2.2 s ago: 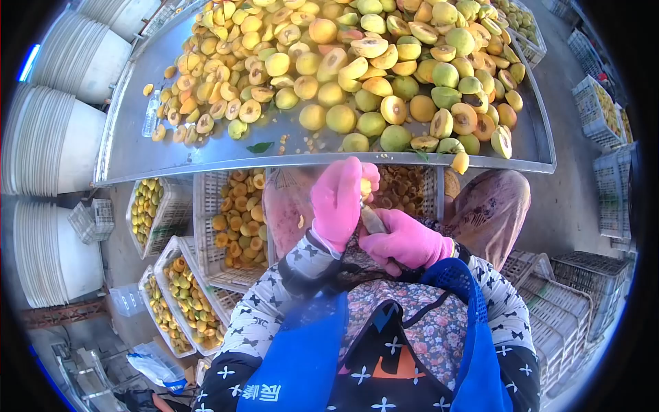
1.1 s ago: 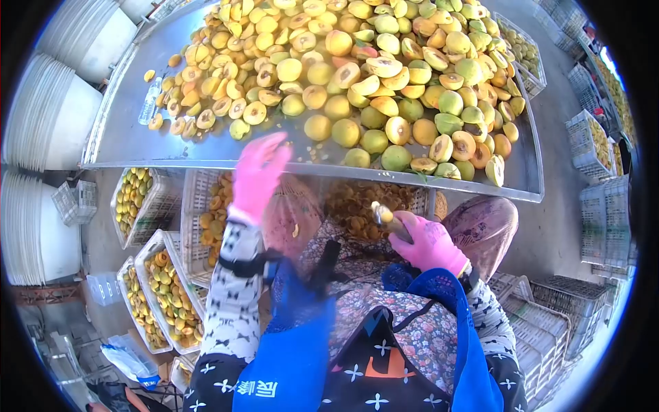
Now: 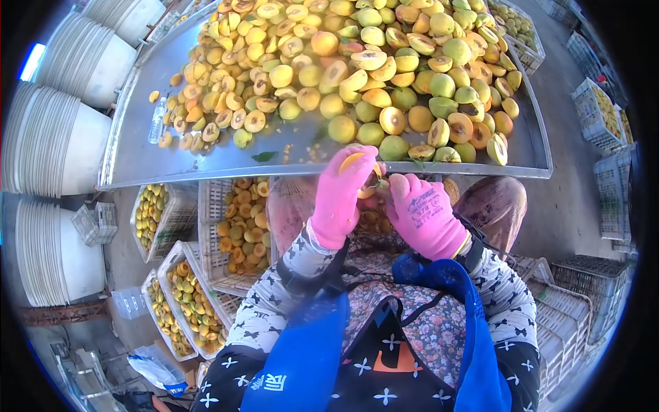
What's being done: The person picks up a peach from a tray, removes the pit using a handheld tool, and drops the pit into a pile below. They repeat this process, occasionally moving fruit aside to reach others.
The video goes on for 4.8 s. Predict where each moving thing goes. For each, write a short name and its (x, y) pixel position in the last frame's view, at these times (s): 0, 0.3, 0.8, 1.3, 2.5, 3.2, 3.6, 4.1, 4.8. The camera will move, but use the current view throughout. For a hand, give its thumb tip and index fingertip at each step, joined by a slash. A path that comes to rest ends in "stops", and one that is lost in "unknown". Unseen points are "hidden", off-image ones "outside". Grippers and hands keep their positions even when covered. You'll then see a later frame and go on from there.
metal pitting tool: (383, 187) (378, 201) (375, 208) (379, 231) (386, 167) (391, 153) (374, 168) (385, 141) (382, 170)
yellow peach half: (359, 173) (359, 176) (365, 177) (365, 197) hidden hidden hidden hidden hidden
yellow peach half: (342, 129) (342, 129) (342, 129) (342, 129) (351, 145) (353, 158) (358, 154) (362, 151) (359, 166)
left hand: (365, 159)/(373, 152) (364, 161)/(375, 161) (356, 155)/(369, 153) (372, 160)/(387, 192) (319, 135)/(348, 105) (337, 134)/(366, 130) (343, 139)/(364, 124) (360, 142)/(366, 117) (361, 154)/(365, 132)
right hand: (390, 201)/(396, 191) (377, 218)/(385, 205) (362, 231)/(366, 228) (376, 258)/(374, 260) (380, 187)/(390, 158) (382, 173)/(388, 143) (366, 191)/(378, 173) (373, 158)/(383, 141) (385, 186)/(395, 173)

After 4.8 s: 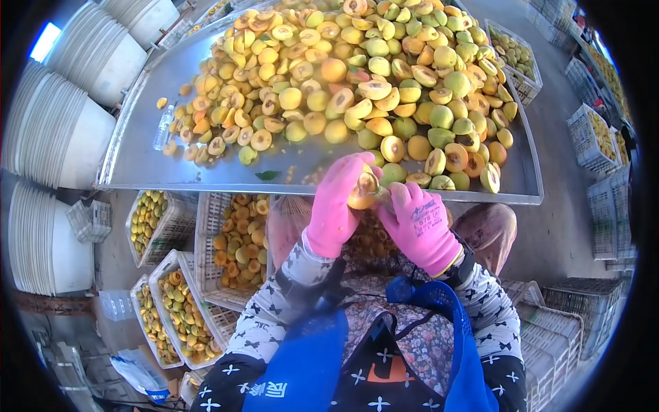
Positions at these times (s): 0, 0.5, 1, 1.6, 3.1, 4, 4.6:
metal pitting tool: (382, 195) (380, 215) (372, 217) (377, 225) (407, 225) (374, 221) (372, 226)
yellow-green peach half: (248, 156) (248, 156) (248, 156) (248, 156) (259, 155) (365, 202) (361, 204)
left hand: (365, 179)/(369, 159) (362, 171)/(372, 167) (350, 158)/(370, 167) (366, 174)/(374, 174) (266, 160)/(255, 145) (366, 201)/(368, 184) (361, 189)/(364, 187)
right hand: (384, 209)/(394, 198) (372, 230)/(382, 218) (362, 238)/(368, 232) (370, 249)/(370, 252) (407, 239)/(407, 222) (373, 242)/(382, 230) (366, 248)/(376, 231)

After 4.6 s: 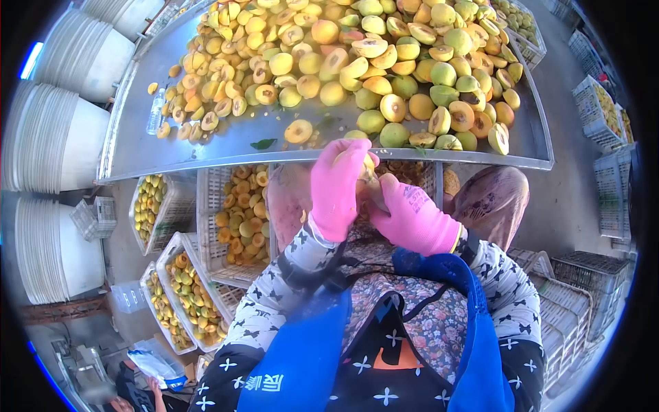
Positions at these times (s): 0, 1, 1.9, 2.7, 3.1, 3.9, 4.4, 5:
metal pitting tool: (375, 190) (413, 147) (398, 167) (373, 196) (368, 200) (370, 204) (383, 210) (396, 197)
yellow-green peach half: (360, 165) (392, 160) (354, 147) (371, 176) (366, 171) (358, 181) (324, 177) hidden
yellow peach half: (299, 132) (299, 132) (299, 132) (299, 132) (299, 132) (299, 132) (299, 132) (313, 137)
left hand: (360, 149)/(364, 146) (361, 149)/(377, 128) (313, 136)/(347, 111) (358, 151)/(365, 142) (349, 138)/(367, 151) (350, 147)/(370, 164) (319, 156)/(336, 168) (317, 140)/(308, 126)
right hand: (370, 214)/(380, 195) (389, 161)/(391, 147) (389, 188)/(400, 161) (370, 215)/(375, 189) (363, 221)/(371, 208) (368, 233)/(368, 232) (385, 238)/(389, 235) (399, 217)/(401, 197)

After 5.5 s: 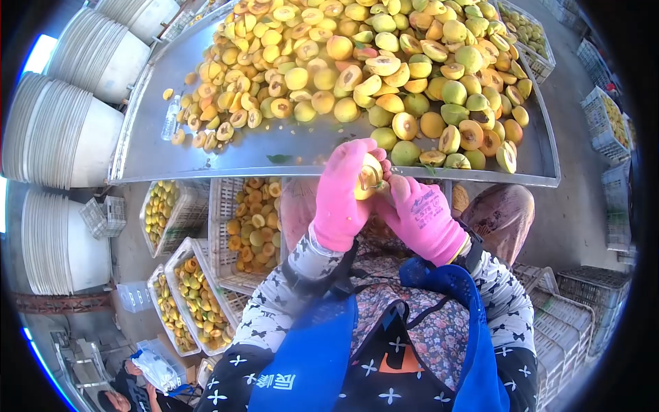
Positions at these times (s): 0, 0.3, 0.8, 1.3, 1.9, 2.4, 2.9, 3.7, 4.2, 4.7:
metal pitting tool: (384, 190) (380, 211) (413, 235) (431, 224) (403, 176) (406, 177) (391, 194) (381, 214) (380, 216) (405, 224)
orange-yellow peach half: (405, 126) (405, 126) (405, 126) (411, 127) (389, 158) (389, 166) (386, 175) (375, 191) (373, 191) hidden
left hand: (353, 148)/(369, 143) (358, 159)/(370, 157) (278, 199)/(270, 176) (415, 133)/(403, 114) (395, 156)/(387, 126) (393, 157)/(390, 142) (390, 162)/(392, 153) (371, 148)/(390, 171) (364, 147)/(384, 175) (277, 175)/(276, 164)
right hand: (382, 206)/(392, 187) (372, 226)/(382, 215) (416, 249)/(423, 235) (434, 238)/(438, 224) (404, 193)/(412, 168) (408, 196)/(416, 181) (391, 212)/(402, 200) (376, 229)/(381, 217) (373, 242)/(375, 244) (407, 240)/(417, 229)

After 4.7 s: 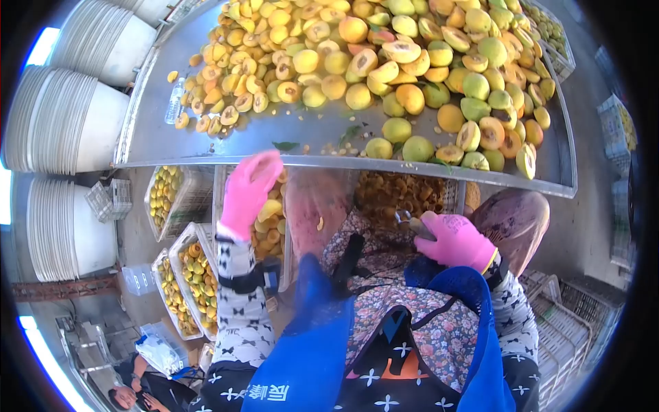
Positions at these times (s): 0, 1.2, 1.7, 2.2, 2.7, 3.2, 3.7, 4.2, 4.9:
metal pitting tool: (417, 226) (408, 183) (396, 205) (401, 215) (407, 219) (412, 221) (390, 261) (419, 230) (407, 136)
yellow peach half: (357, 97) (386, 171) (390, 180) (400, 187) (405, 180) (410, 193) (389, 207) hidden hidden
orange-yellow peach half: (334, 87) (334, 87) (334, 87) (334, 87) (334, 87) (334, 87) (334, 87) (333, 88) (392, 155)
left hand: (282, 167)/(281, 155) (376, 153)/(383, 122) (375, 139)/(392, 148) (393, 140)/(410, 160) (398, 143)/(415, 166) (408, 149)/(427, 173) (397, 157)/(415, 196) (336, 96)/(321, 76) (386, 138)/(404, 134)
right hand: (418, 244)/(429, 231) (407, 202)/(417, 180) (387, 223)/(401, 210) (391, 244)/(397, 241) (396, 243)/(398, 242) (401, 247)/(403, 248) (388, 288)/(386, 283) (421, 244)/(427, 228) (389, 173)/(383, 126)

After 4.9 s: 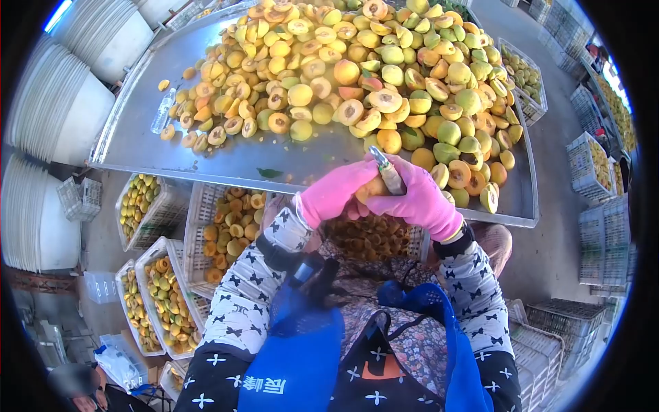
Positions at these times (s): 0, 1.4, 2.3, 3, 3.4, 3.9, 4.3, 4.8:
metal pitting tool: (389, 174) (374, 188) (360, 225) (395, 251) (431, 247) (433, 240) (420, 215) (410, 209)
orange-yellow peach half: (372, 190) (354, 176) (364, 200) hidden hidden hidden hidden hidden
green peach half: (393, 186) (393, 186) (393, 186) (393, 186) (399, 186) (387, 181) (374, 174) (384, 204)
left hand: (372, 174)/(385, 172) (351, 163)/(356, 146) (350, 158)/(376, 153) (326, 176)/(324, 161) (404, 195)/(396, 173) (368, 185)/(357, 166) (361, 155)/(379, 144) (393, 194)/(398, 170)
right hand: (372, 203)/(369, 164) (372, 203)/(382, 178) (349, 250)/(357, 236) (398, 266)/(405, 252) (432, 257)/(441, 244) (431, 253)/(437, 240) (411, 230)/(423, 207) (404, 221)/(416, 206)

